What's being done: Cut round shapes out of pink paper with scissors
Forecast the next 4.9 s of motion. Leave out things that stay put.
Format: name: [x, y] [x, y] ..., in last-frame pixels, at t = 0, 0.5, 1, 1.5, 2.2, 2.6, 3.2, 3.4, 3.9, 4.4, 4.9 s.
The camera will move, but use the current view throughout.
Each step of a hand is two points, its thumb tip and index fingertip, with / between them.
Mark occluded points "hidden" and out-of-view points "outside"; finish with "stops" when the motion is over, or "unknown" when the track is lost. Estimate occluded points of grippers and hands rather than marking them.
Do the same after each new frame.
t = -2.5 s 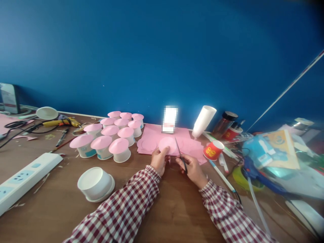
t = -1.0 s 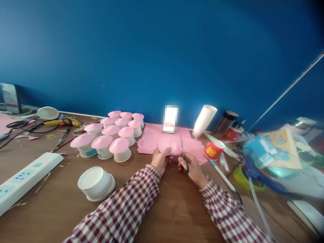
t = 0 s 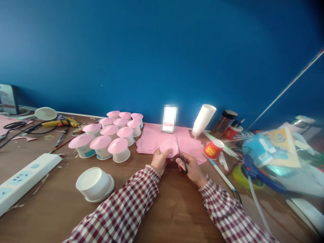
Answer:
black-handled scissors: [181, 155] [183, 155] [185, 153] [182, 159] [192, 147] [188, 150] [198, 148] [198, 148] [194, 149] stops
pink paper circle: [169, 148] [169, 147] [147, 144] stops
left hand: [173, 148]/[172, 147] [173, 148]/[171, 148] [163, 144]/[159, 141] [151, 144]/[144, 135] [151, 144]/[149, 137] [152, 144]/[151, 138] unknown
right hand: [177, 158]/[175, 159] [178, 156]/[177, 159] [181, 154]/[179, 154] [176, 163]/[177, 158] [194, 153]/[192, 149] [193, 157]/[191, 152] [193, 148]/[193, 144] [193, 149]/[193, 144] [189, 151]/[190, 146] stops

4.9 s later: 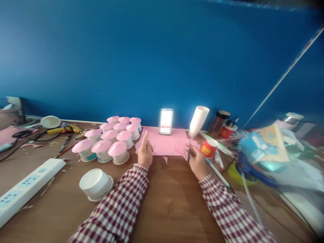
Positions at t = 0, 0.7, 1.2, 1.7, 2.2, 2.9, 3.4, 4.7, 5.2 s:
black-handled scissors: [189, 148] [184, 150] [182, 150] [188, 148] [183, 148] [203, 148] [176, 166] [193, 147] [190, 152]
square pink paper sheet: [186, 146] [186, 146] [186, 146] [186, 146] [188, 144] [193, 141] [175, 149] [173, 161] [169, 152]
left hand: [149, 142]/[148, 132] [166, 156]/[167, 155] [166, 156]/[167, 155] [166, 156]/[167, 155] [166, 156]/[167, 155] [166, 156]/[168, 155] [164, 147]/[170, 151] [171, 157]/[171, 157] [172, 153]/[173, 148]
right hand: [185, 150]/[186, 146] [187, 156]/[185, 151] [188, 156]/[183, 149] [191, 152]/[187, 145] [189, 152]/[185, 146] [198, 144]/[202, 138] [181, 160]/[174, 155] [185, 148]/[186, 145] [184, 149]/[187, 146]

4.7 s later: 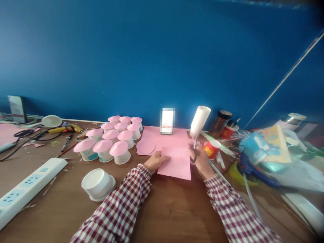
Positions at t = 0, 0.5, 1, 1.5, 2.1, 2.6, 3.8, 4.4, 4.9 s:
black-handled scissors: [195, 148] [192, 152] [187, 154] [185, 154] [181, 170] [176, 162] [179, 155] stops
square pink paper sheet: [175, 162] [172, 152] [161, 144] [149, 140] [172, 149] [167, 144] [160, 144] stops
left hand: [172, 157]/[172, 157] [173, 154]/[174, 149] [162, 148]/[160, 148] [152, 144]/[151, 144] [171, 153]/[176, 153] [164, 147]/[166, 146] [162, 145]/[159, 142] [163, 147]/[161, 145] [164, 147]/[162, 145]
right hand: [187, 149]/[187, 145] [186, 149]/[188, 146] [182, 153]/[188, 150] [180, 158]/[184, 155] [172, 169]/[173, 168] [174, 166]/[174, 161] [175, 158]/[174, 154] [174, 159]/[173, 155] [174, 160]/[172, 157]

